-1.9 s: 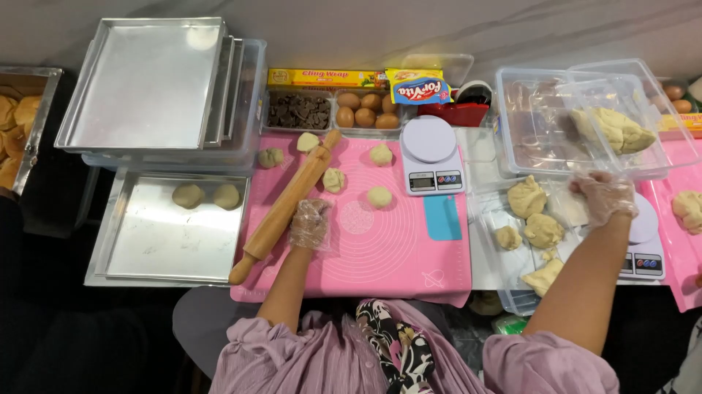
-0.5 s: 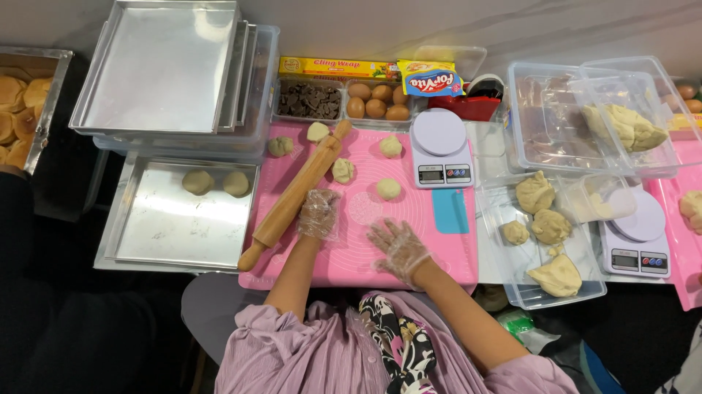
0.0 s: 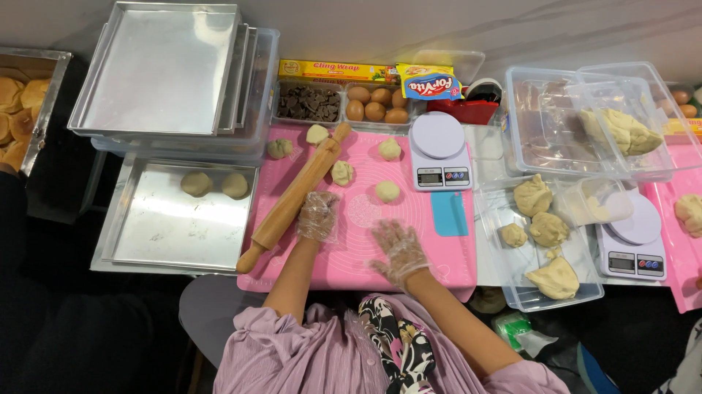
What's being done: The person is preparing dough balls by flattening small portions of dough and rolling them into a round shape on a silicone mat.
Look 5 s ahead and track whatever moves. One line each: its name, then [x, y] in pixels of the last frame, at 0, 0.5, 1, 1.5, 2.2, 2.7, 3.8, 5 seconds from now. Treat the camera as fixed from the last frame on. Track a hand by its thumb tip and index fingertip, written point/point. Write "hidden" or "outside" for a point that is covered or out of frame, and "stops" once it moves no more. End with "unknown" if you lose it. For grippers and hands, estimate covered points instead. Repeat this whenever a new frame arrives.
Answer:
small round dough ball: [387, 190] [387, 190] [386, 189] [393, 219] [415, 221] [399, 241] [404, 223] [392, 239]
right hand: [368, 262]/[376, 227] [377, 245]/[381, 224] [368, 193]/[375, 184] [372, 227]/[383, 210] [388, 231]/[405, 213] [382, 247]/[391, 225] [379, 231]/[394, 213] [375, 244]/[376, 232]

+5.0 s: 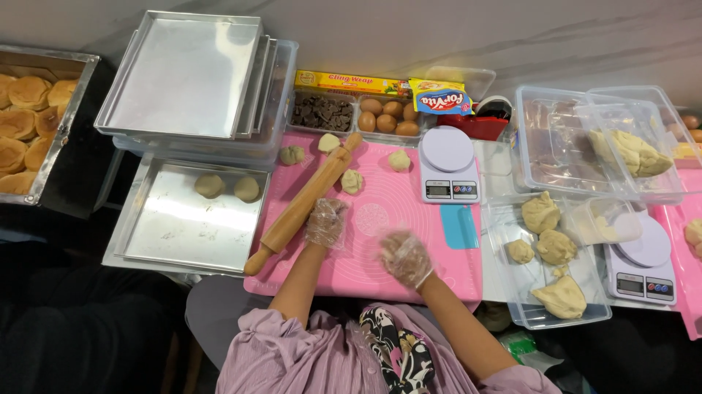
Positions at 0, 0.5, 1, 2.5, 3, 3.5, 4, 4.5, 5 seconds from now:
small round dough ball: [397, 250] [411, 227] [398, 246] [398, 248] [424, 232] [396, 245] [419, 240] [398, 234] [401, 241]
right hand: [380, 254]/[381, 242] [391, 231]/[403, 224] [386, 250]/[390, 239] [384, 255]/[392, 241] [396, 235]/[413, 224] [389, 251]/[394, 233] [394, 245]/[411, 232] [382, 241]/[392, 222] [385, 254]/[398, 228]

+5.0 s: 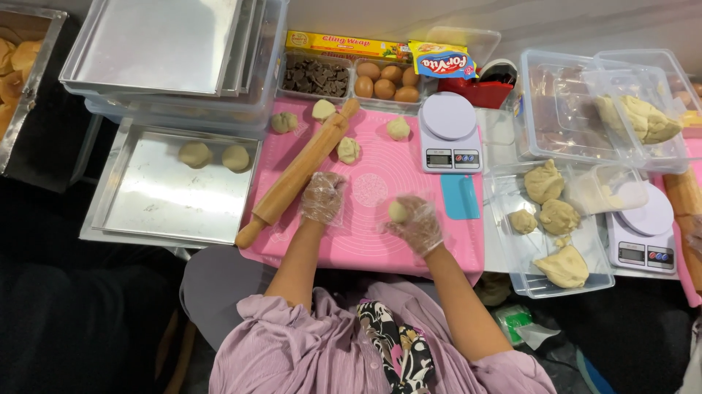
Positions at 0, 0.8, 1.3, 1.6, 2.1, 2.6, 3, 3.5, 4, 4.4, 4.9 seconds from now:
left hand: [343, 183]/[347, 178] [346, 185]/[350, 179] [351, 183]/[357, 176] [379, 197]/[384, 178] [382, 197]/[388, 175] [373, 207]/[384, 188] [379, 204]/[377, 174] [377, 199]/[386, 184] [381, 209]/[386, 179] [373, 198]/[379, 176] [373, 197]/[380, 171]
right hand: [382, 225]/[396, 198] [384, 216]/[403, 192] [380, 227]/[405, 182] [390, 219]/[403, 193] [384, 221]/[414, 184] [394, 221]/[408, 184] [384, 223]/[413, 191] [381, 223]/[405, 185] [389, 216]/[405, 188] [381, 212]/[398, 189] [392, 216]/[408, 188]

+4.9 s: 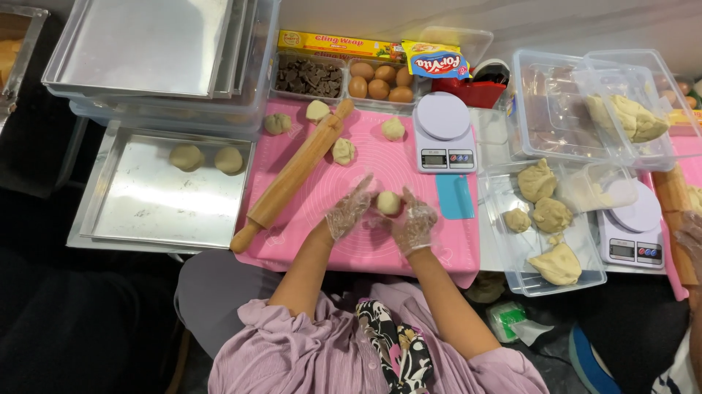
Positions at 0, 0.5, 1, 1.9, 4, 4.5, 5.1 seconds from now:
small round dough ball: [388, 202] [388, 201] [380, 206] [392, 206] [408, 208] [402, 199] [402, 213]
left hand: [367, 197]/[374, 171] [372, 198]/[385, 199] [342, 185]/[350, 172] [347, 178]/[345, 164] [338, 179]/[339, 178] stops
right hand: [386, 216]/[402, 187] [387, 218]/[403, 187] [362, 220]/[359, 214] [382, 206]/[394, 186] [381, 210]/[400, 198] [378, 210]/[393, 186] [378, 218]/[392, 197]

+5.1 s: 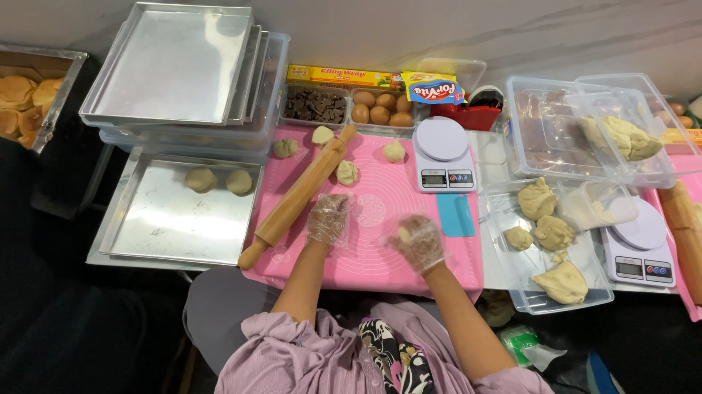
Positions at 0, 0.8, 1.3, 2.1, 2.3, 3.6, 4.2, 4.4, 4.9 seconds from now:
small round dough ball: [407, 234] [424, 227] [397, 230] [396, 231] [419, 221] [394, 236] [420, 224] [394, 242] [413, 228]
right hand: [383, 239]/[397, 219] [395, 231]/[410, 222] [385, 240]/[387, 227] [399, 227]/[383, 217] [388, 226]/[406, 214] [393, 236]/[390, 217] [391, 225]/[409, 211] [383, 243]/[382, 228] [388, 237]/[405, 222]

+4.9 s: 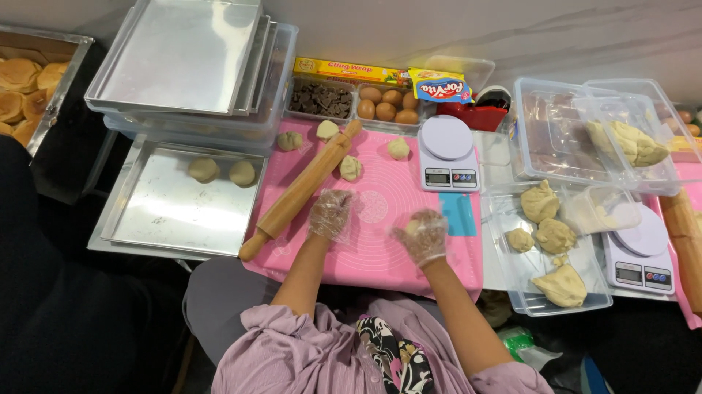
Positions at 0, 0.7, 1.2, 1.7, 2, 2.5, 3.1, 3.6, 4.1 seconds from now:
small round dough ball: [415, 228] [423, 223] [394, 234] [417, 223] [407, 229] [399, 214] stops
left hand: [349, 201]/[351, 197] [349, 201]/[352, 197] [350, 200]/[353, 197] [350, 201]/[353, 197] [352, 200]/[354, 196] [375, 213]/[383, 196] [379, 206]/[386, 190] [380, 212]/[385, 192] [377, 218]/[389, 205]
right hand: [389, 235]/[407, 221] [392, 226]/[405, 215] [386, 237]/[392, 220] [392, 226]/[406, 213] [387, 236]/[395, 214] [380, 243]/[410, 210] [385, 239]/[411, 208] [384, 236]/[412, 204] [380, 237]/[409, 201]

